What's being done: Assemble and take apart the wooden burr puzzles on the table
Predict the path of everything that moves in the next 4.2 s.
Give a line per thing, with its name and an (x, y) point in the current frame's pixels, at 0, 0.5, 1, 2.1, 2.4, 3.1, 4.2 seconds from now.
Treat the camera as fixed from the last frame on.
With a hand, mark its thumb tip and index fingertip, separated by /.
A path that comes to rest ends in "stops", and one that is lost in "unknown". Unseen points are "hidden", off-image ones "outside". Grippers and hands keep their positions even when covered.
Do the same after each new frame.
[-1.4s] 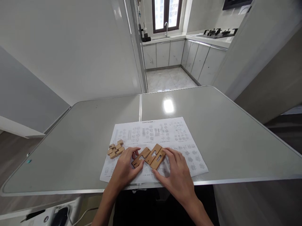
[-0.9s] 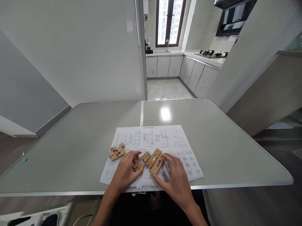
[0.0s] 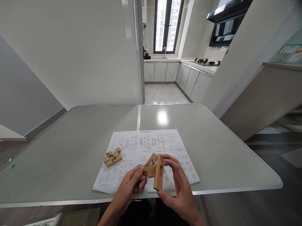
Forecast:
dark notched wooden slat: (150, 171) (150, 174) (153, 176) (147, 174) (153, 177) (153, 177) (135, 159)
dark slotted wooden slat: (159, 173) (158, 177) (161, 178) (151, 176) (149, 179) (149, 180) (136, 160)
left hand: (144, 166)/(144, 178) (144, 169)/(145, 178) (147, 172)/(144, 181) (142, 170)/(140, 178) (144, 173)/(142, 180) (145, 173)/(144, 181) (135, 164)/(137, 165)
right hand: (160, 188)/(164, 163) (159, 193)/(160, 166) (164, 196)/(160, 165) (153, 193)/(150, 163) (154, 197)/(148, 167) (149, 199)/(147, 164) (146, 172)/(150, 152)

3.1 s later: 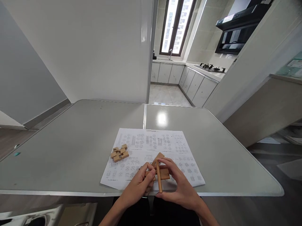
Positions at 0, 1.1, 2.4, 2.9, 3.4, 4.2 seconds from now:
dark notched wooden slat: (163, 174) (145, 155) (145, 170) (145, 172) (144, 172) (149, 176)
dark slotted wooden slat: (159, 176) (146, 156) (146, 160) (146, 161) (144, 159) hidden
dark notched wooden slat: (159, 158) (157, 161) (158, 172) (160, 173) (157, 165) (154, 174)
left hand: (156, 169)/(153, 177) (146, 160)/(146, 161) (147, 161)/(146, 171) (147, 162)/(145, 174) (147, 163)/(143, 173) (149, 167)/(152, 177)
right hand: (158, 194)/(157, 161) (153, 169)/(158, 150) (164, 175)/(150, 161) (167, 173)/(149, 165) (161, 169)/(145, 167) (160, 171)/(145, 164)

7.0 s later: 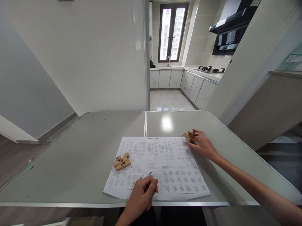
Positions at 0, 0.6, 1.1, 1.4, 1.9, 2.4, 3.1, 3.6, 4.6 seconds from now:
dark slotted wooden slat: (188, 136) (186, 137) (193, 139) stops
light notched wooden block: (122, 161) (122, 161) (122, 161) (122, 161) (122, 161) (122, 161) (122, 160) (162, 172) (169, 178)
light notched wooden block: (123, 166) (123, 166) (123, 166) (123, 166) (123, 166) (123, 166) (124, 164) (164, 178) (171, 183)
light notched wooden block: (123, 157) (123, 157) (123, 157) (123, 157) (123, 157) (123, 157) (123, 155) (163, 166) (173, 172)
left hand: (157, 178)/(155, 194) (158, 178)/(155, 192) (156, 176)/(154, 190) (156, 176)/(154, 189) (156, 176)/(155, 189) (149, 178)/(149, 191) (124, 164)/(119, 152) (163, 181)/(161, 162) (165, 189)/(168, 171)
right hand: (187, 141)/(192, 130) (185, 143)/(188, 130) (188, 154)/(188, 141) (183, 167)/(180, 168) (182, 170)/(179, 171) (182, 171)/(179, 172) (182, 171)/(179, 172) (181, 170)/(179, 172) (175, 189)/(174, 166)

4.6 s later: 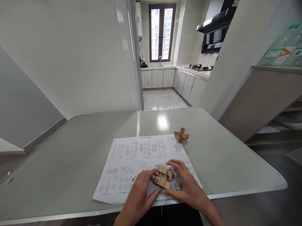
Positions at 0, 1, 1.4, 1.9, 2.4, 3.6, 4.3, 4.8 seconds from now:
light notched wooden block: (161, 178) (154, 180) (145, 167) (144, 165) (150, 166) (143, 167) (148, 169) (147, 169)
light notched wooden block: (164, 183) (160, 178) (156, 177) (157, 174) (152, 171) (143, 166) (148, 172) (147, 172)
light notched wooden block: (165, 171) (161, 171) (162, 179) (162, 179) (162, 179) (162, 178) (156, 182) (169, 171)
left hand: (158, 190)/(159, 171) (152, 177)/(154, 178) (149, 174)/(150, 181) (146, 173)/(148, 174) (151, 178)/(151, 173) (146, 173)/(147, 176) (151, 178)/(152, 177) (148, 177)/(152, 181)
right hand: (167, 189)/(166, 165) (161, 186)/(160, 164) (156, 188)/(154, 163) (157, 179)/(157, 163) (149, 178)/(154, 163) (162, 187)/(162, 167) (154, 186)/(153, 169) (175, 159)/(167, 174)

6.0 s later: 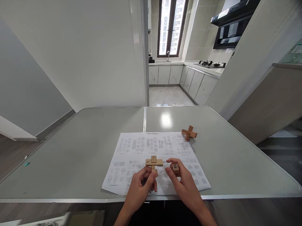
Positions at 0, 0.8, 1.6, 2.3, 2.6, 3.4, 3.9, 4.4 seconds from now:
light notched wooden block: (154, 163) (153, 162) (161, 168) (158, 166) (161, 166) (191, 148) stops
light notched wooden block: (154, 163) (153, 161) (160, 170) (159, 169) (158, 171) (191, 148) stops
light notched wooden block: (175, 169) (165, 174) (163, 174) (158, 174) (160, 174) (191, 150) stops
left hand: (156, 171)/(156, 180) (155, 170)/(155, 176) (164, 180)/(162, 189) (161, 180)/(161, 188) (161, 178)/(160, 188) (161, 175)/(163, 180) (161, 174)/(162, 181) (160, 170)/(160, 176)
right hand: (166, 166)/(166, 165) (172, 169)/(166, 162) (162, 178)/(164, 159) (165, 171)/(160, 167) (166, 169)/(164, 178) (197, 146)/(197, 158) (199, 147)/(200, 162) (184, 164)/(190, 176)

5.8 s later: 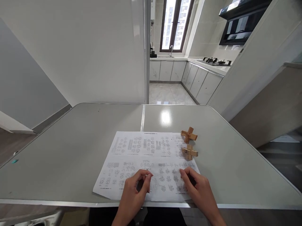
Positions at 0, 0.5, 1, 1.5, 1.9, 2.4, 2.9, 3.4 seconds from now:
right hand: (181, 172)/(185, 184) (187, 189)/(192, 203) (185, 187)/(192, 201) (185, 186)/(191, 201) (185, 186)/(191, 201) (184, 186)/(190, 200) (185, 185)/(191, 199) (204, 149)/(204, 159)

